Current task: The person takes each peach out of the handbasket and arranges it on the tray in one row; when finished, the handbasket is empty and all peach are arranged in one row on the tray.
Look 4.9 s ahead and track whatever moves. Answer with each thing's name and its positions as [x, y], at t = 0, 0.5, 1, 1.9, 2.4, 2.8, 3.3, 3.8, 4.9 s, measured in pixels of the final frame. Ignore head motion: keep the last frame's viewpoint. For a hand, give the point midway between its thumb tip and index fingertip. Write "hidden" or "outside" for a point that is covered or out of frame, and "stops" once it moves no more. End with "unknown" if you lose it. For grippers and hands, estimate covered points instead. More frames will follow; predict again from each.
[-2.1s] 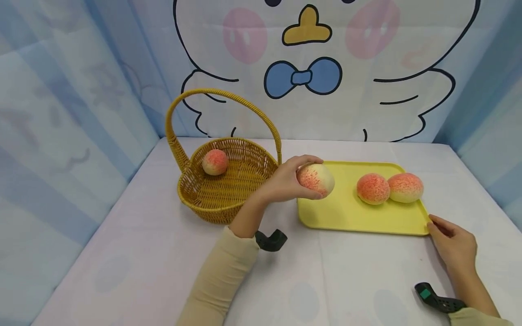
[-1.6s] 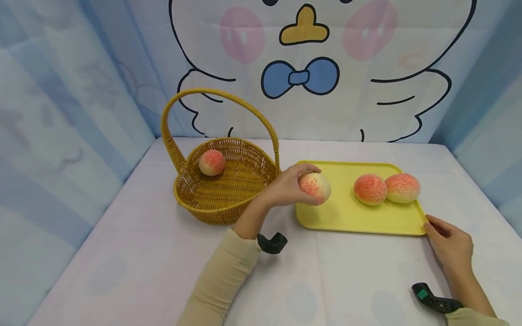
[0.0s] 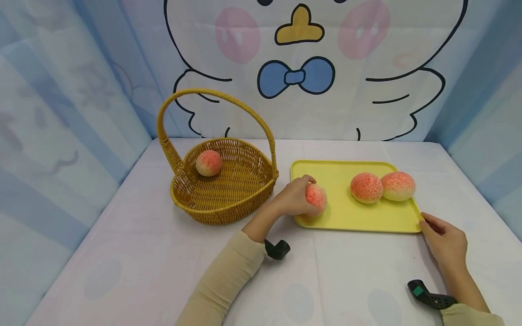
pink and cream peach: [313, 199] [316, 197] [317, 196] [324, 195] [330, 191] [333, 190] [337, 188] stops
left hand: [319, 196] [321, 193] [320, 191] [324, 189] [331, 186] [335, 185] [338, 184] [338, 184] [284, 171]

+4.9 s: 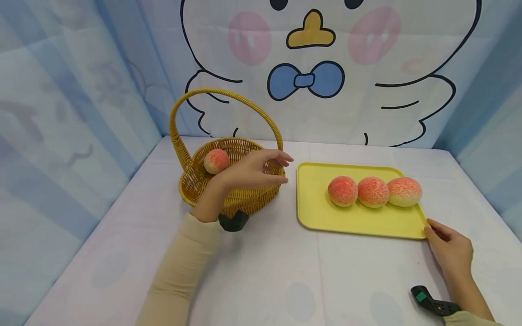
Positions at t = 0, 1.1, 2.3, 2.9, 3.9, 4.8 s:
pink and cream peach: [217, 161] [217, 161] [219, 162] [222, 165] [252, 159] [298, 189]
left hand: [291, 172] [229, 134] [226, 160] [230, 161] [260, 157] [304, 190]

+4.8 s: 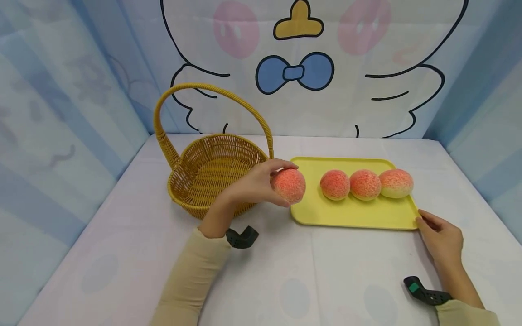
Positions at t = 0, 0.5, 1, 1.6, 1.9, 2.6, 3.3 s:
pink and cream peach: [288, 186] [304, 189] [305, 195] [305, 194] [305, 192] [305, 186] [306, 185]
left hand: [295, 186] [311, 188] [311, 193] [311, 191] [311, 189] [308, 183] [308, 182]

